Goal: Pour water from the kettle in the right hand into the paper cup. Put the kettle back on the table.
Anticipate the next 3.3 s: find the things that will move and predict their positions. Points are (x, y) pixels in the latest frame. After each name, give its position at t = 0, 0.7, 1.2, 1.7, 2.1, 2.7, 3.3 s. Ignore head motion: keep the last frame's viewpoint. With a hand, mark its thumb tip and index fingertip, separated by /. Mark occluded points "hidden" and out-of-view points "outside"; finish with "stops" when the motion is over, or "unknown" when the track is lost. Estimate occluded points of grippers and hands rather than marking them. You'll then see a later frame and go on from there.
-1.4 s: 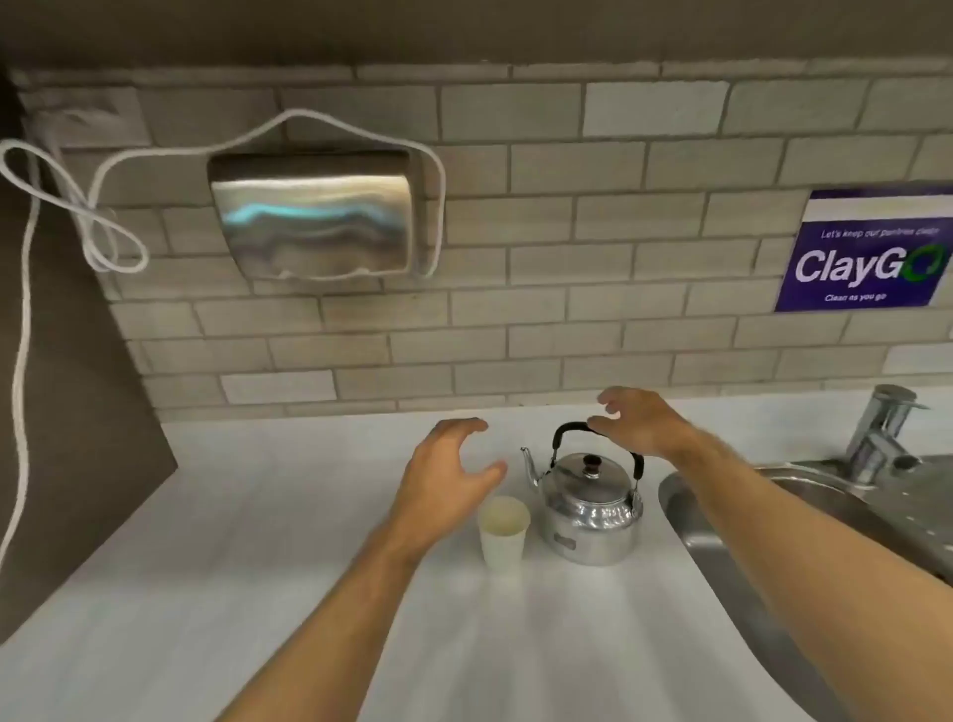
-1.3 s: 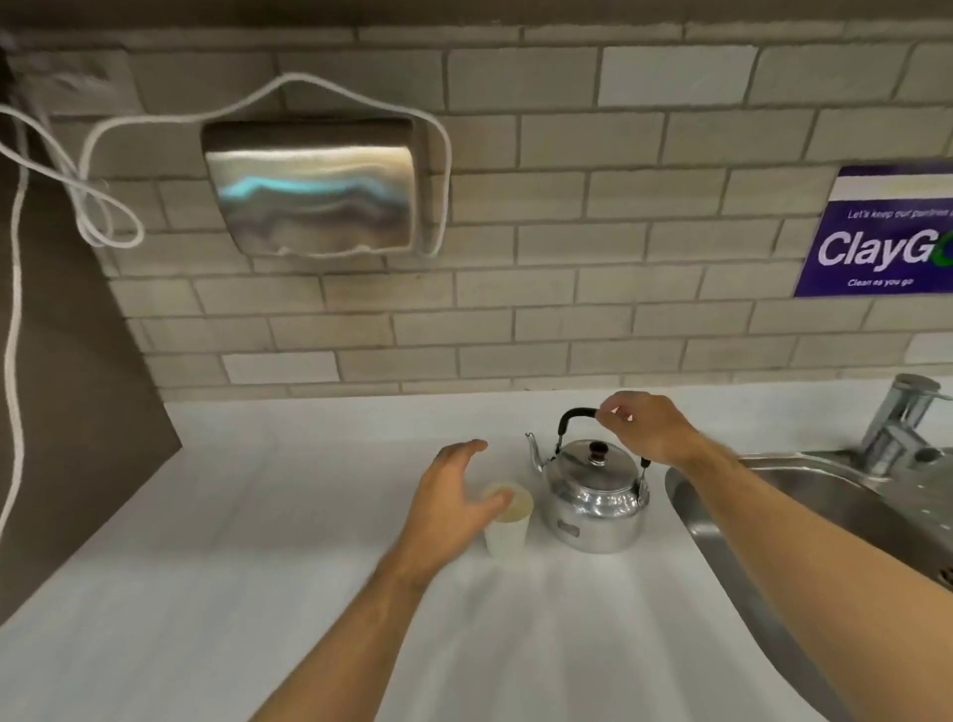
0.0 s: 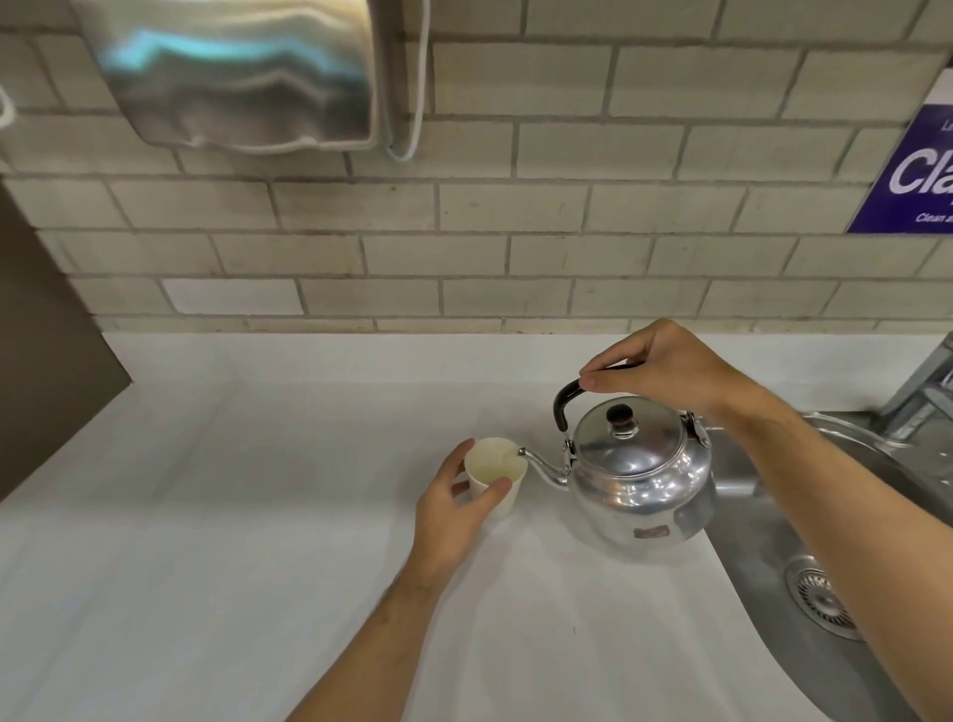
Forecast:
silver kettle with black handle: (637, 475) (660, 470) (662, 467) (665, 463) (667, 462) (621, 475) (585, 455)
right hand: (581, 379)/(577, 370) (583, 383)/(579, 373) (581, 379)/(577, 372) (580, 376)/(575, 371) (582, 374)/(577, 368) (606, 370)/(609, 367) (590, 366)/(590, 361)

